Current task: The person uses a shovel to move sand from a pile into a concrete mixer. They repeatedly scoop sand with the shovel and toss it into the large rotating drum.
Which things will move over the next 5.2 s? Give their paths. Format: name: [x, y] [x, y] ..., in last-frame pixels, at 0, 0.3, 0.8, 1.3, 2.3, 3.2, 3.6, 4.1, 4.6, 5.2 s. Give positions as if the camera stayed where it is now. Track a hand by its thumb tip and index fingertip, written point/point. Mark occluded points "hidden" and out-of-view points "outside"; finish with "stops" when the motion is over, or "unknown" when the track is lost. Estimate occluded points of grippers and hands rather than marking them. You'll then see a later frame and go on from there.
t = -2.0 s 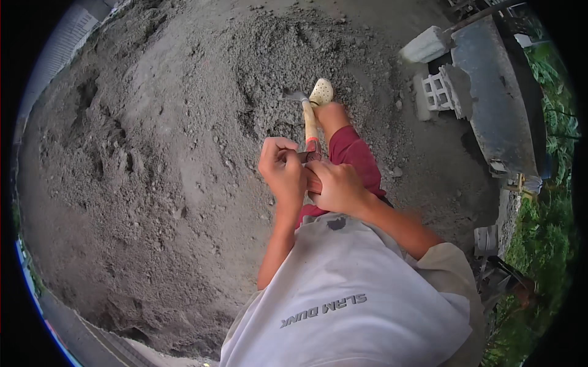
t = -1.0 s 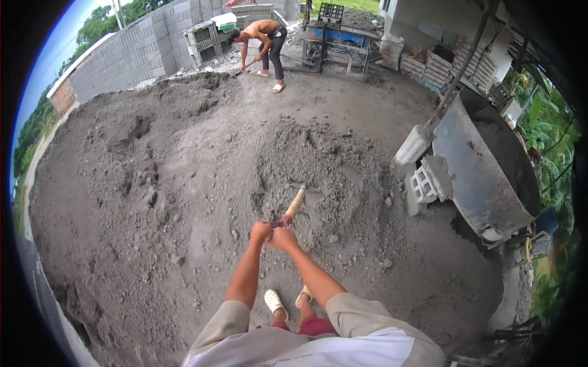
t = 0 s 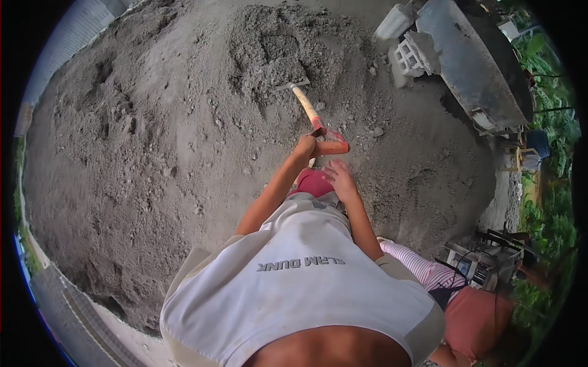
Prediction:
shovel with wooden shaft and red D-handle: [308, 107] [322, 100] [319, 102] [321, 114] [298, 85] [336, 119] [404, 55] [460, 63] [385, 100] [322, 118]
left hand: [316, 143]/[326, 133] [332, 128]/[328, 133] [312, 96]/[316, 108] [315, 103]/[312, 104] [262, 102]/[263, 104] [310, 97]/[313, 101] [407, 36]/[404, 37] [467, 53]/[462, 42] [372, 81]/[370, 86] [299, 116]/[298, 118]
right hand: [336, 161]/[337, 158] [349, 146]/[341, 149] [348, 159]/[345, 159] [370, 160]/[370, 167] [374, 51]/[378, 48] [408, 162]/[410, 162] [409, 142]/[407, 142] [437, 124]/[434, 117] [435, 184]/[434, 183] [426, 119]/[421, 117]

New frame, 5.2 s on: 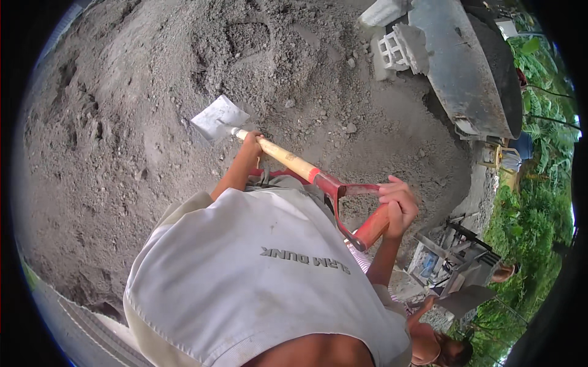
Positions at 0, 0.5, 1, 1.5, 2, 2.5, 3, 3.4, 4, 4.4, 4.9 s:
shovel with wooden shaft and red D-handle: [280, 155] [309, 143] [274, 80] [266, 34] [273, 49] [276, 61] [282, 70] [293, 83] [314, 138] [331, 117] [315, 131]
left hand: [260, 130]/[259, 133] [295, 101]/[297, 104] [268, 101]/[269, 98] [254, 53]/[252, 50] [282, 53]/[282, 53] [271, 77]/[273, 76] [278, 86]/[277, 77] [279, 98]/[277, 96] [301, 154]/[309, 156] [323, 121]/[332, 133] [302, 101]/[300, 102]
right hand: [393, 202]/[387, 196] [378, 273]/[379, 263] [281, 116]/[286, 117] [263, 91]/[257, 67] [277, 78]/[282, 68] [270, 99]/[278, 97] [278, 107]/[283, 101] [273, 110]/[281, 103] [316, 185]/[317, 177] [362, 186]/[376, 181] [356, 198]/[362, 205]

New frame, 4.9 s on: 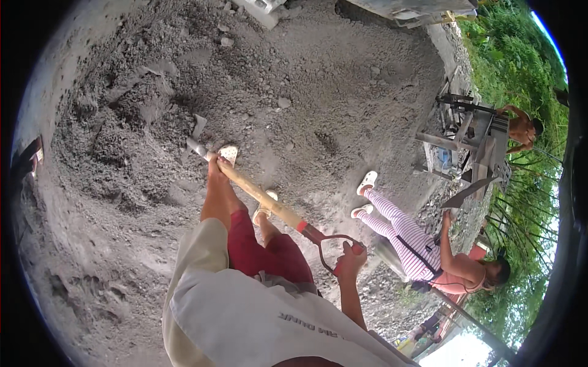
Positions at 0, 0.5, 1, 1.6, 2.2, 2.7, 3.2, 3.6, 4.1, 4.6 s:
shovel with wooden shaft and red D-handle: [257, 195] [293, 221] [305, 225] [303, 203] [273, 104] outside outside [246, 106] [198, 192] [277, 276]
left hand: [218, 152]/[217, 157] [250, 191]/[252, 197] [245, 226]/[250, 229] [257, 219]/[261, 220] [203, 84]/[208, 90] outside outside [247, 87]/[252, 91] [195, 153]/[197, 154] [245, 217]/[246, 218]
right hand: [345, 245]/[355, 242] [386, 249]/[391, 246] [404, 186]/[405, 182] [388, 128]/[390, 123] [381, 122]/[381, 122] [355, 65]/[352, 74] [363, 128]/[351, 123] [376, 188]/[390, 166] [306, 245]/[302, 223] [360, 328]/[356, 323]

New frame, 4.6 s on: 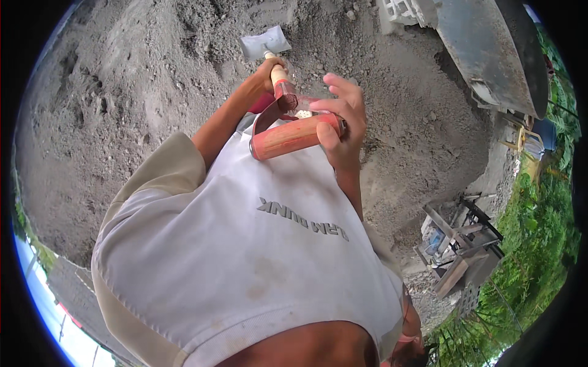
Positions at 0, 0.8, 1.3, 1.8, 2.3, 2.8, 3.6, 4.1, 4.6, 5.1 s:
shovel with wooden shaft and red D-handle: [278, 75] [117, 92] outside [143, 11] [129, 94] [172, 136] [172, 130] [207, 83] [218, 78] [216, 81]
left hand: [285, 63]/[284, 65] [112, 110]/[112, 106] [95, 28]/[98, 28] [92, 51]/[96, 48] [115, 109]/[118, 114] [139, 146]/[143, 147] [151, 160]/[154, 160] [185, 112]/[187, 109] [190, 113]/[191, 122] [202, 107]/[200, 112]
right hand: [316, 118]/[319, 102] [118, 117]/[125, 109] [107, 13]/[113, 8] [96, 43]/[100, 36] [122, 134]/[118, 116] [153, 177]/[151, 161] [168, 183]/[165, 174] [191, 130]/[193, 125] [188, 141]/[192, 136] [200, 130]/[200, 123]

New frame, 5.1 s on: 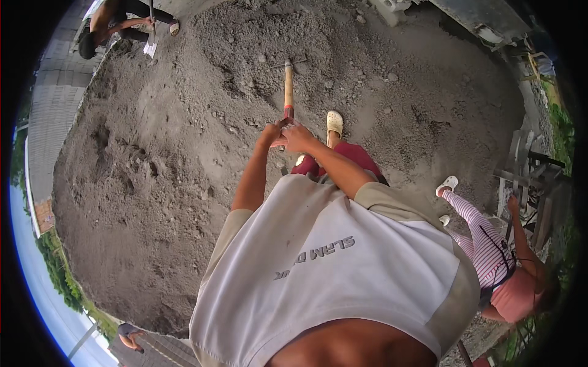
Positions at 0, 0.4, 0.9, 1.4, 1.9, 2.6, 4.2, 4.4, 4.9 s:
shovel with wooden shaft and red D-handle: [288, 92] [307, 103] [339, 110] [333, 97] [342, 127] [368, 145] outside outside outside
left hand: [280, 122]/[277, 130] [308, 137]/[304, 135] [349, 147]/[349, 152] [319, 87]/[325, 96] [331, 107]/[329, 108] [318, 122]/[320, 125] outside outside outside
right hand: [287, 143]/[284, 136] [314, 146]/[314, 140] [379, 157]/[366, 148] [376, 143]/[362, 144] [393, 192]/[393, 194] [451, 176]/[451, 179] [453, 77]/[451, 77] [443, 51]/[438, 48] [431, 57]/[427, 56]

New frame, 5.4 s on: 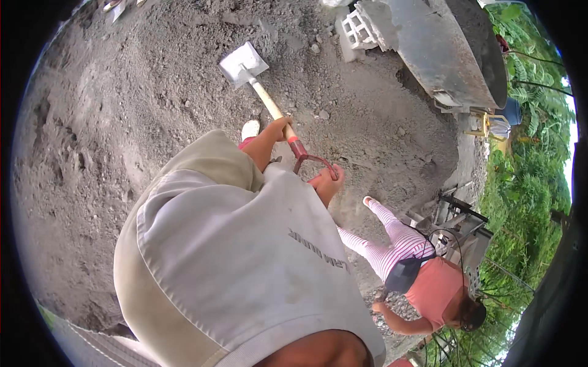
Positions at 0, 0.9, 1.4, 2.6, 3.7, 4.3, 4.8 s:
shovel with wooden shaft and red D-handle: [275, 111] [220, 171] [150, 203] [164, 166] [170, 238] [136, 183] [167, 193]
left hand: [294, 120]/[292, 122] [230, 160]/[231, 163] [143, 223]/[143, 223] [159, 177]/[160, 170] [166, 247]/[166, 239] [130, 192]/[133, 194] [155, 203]/[157, 196]
right hand: [325, 176]/[333, 173] [248, 214]/[250, 206] [163, 239]/[162, 232] [166, 203]/[166, 192] [177, 258]/[179, 254] [142, 204]/[141, 198] [163, 221]/[164, 207]

